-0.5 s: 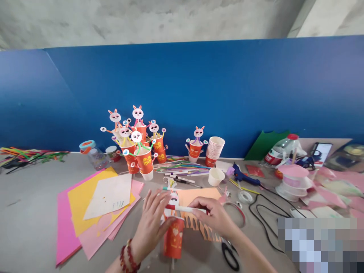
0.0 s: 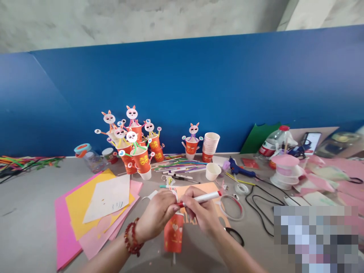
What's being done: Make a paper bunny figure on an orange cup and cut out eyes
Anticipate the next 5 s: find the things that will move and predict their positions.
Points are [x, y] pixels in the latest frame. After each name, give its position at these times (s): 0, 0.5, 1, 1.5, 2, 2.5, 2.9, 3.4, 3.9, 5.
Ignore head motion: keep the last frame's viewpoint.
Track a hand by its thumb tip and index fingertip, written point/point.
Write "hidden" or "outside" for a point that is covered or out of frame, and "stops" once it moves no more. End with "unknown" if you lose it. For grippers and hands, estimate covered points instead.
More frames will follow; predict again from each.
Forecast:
white marker with red tip: [203, 198] [256, 190] [205, 196] [192, 200] stops
red marker cap: [180, 205] [144, 208] hidden hidden hidden hidden hidden hidden hidden hidden
left hand: [179, 204]/[179, 215] [147, 196]/[140, 217] [159, 187]/[165, 190] [171, 194]/[170, 187] [176, 196]/[174, 200] stops
right hand: [184, 195]/[189, 208] [243, 181]/[236, 198] [190, 193]/[193, 196] [183, 198]/[185, 201] [184, 196]/[186, 201] [184, 200]/[184, 204] stops

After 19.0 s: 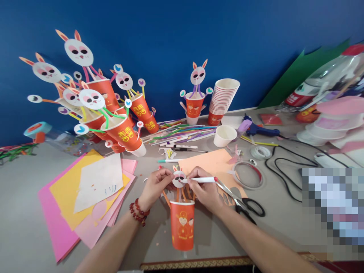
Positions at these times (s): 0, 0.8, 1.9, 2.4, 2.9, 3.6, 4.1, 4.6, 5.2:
white marker with red tip: [200, 180] [200, 180] [201, 184] [201, 183] [201, 183] [202, 183] [202, 183] [205, 176] [222, 175]
left hand: [176, 174]/[175, 179] [176, 174]/[174, 178] [176, 174]/[174, 178] [176, 174]/[174, 178] [177, 174]/[174, 179] [177, 174]/[175, 178] [177, 174]/[175, 179] [175, 173]/[173, 178] [168, 171]/[167, 174]
right hand: [190, 180]/[191, 183] [189, 179]/[191, 183] [191, 182]/[189, 184] [191, 182]/[190, 184] [192, 182]/[190, 184] [191, 182]/[190, 184] [191, 182]/[189, 184] [196, 170]/[195, 167] [210, 168]/[206, 159]

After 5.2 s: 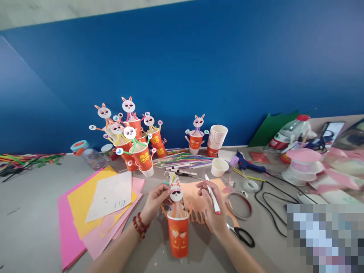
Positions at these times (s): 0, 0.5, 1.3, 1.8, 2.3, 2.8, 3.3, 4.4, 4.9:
orange cup with paper bunny figure: [179, 231] [178, 230] [205, 214] [207, 218] [205, 215] [196, 226] [196, 220] stops
white marker with red tip: [213, 197] [199, 209] [228, 210] [228, 210] [222, 207] [209, 208] [210, 199] [199, 219] [193, 225]
red marker cap: hidden hidden hidden [168, 187] [168, 187] [169, 189] [182, 188] [197, 204] [191, 217]
left hand: [173, 189]/[171, 193] [172, 187]/[171, 192] [170, 187]/[172, 189] [155, 189]/[156, 190] [164, 200]/[169, 195] [170, 189]/[171, 190] [179, 185]/[178, 183] [191, 208]/[186, 206] [192, 225]/[195, 229]
right hand: [204, 191]/[202, 183] [186, 221]/[194, 191] [214, 216]/[225, 189] [213, 220]/[224, 193] [208, 217]/[219, 189] [200, 220]/[203, 194] [210, 213]/[200, 205] [205, 231]/[195, 240] [205, 239]/[188, 246]

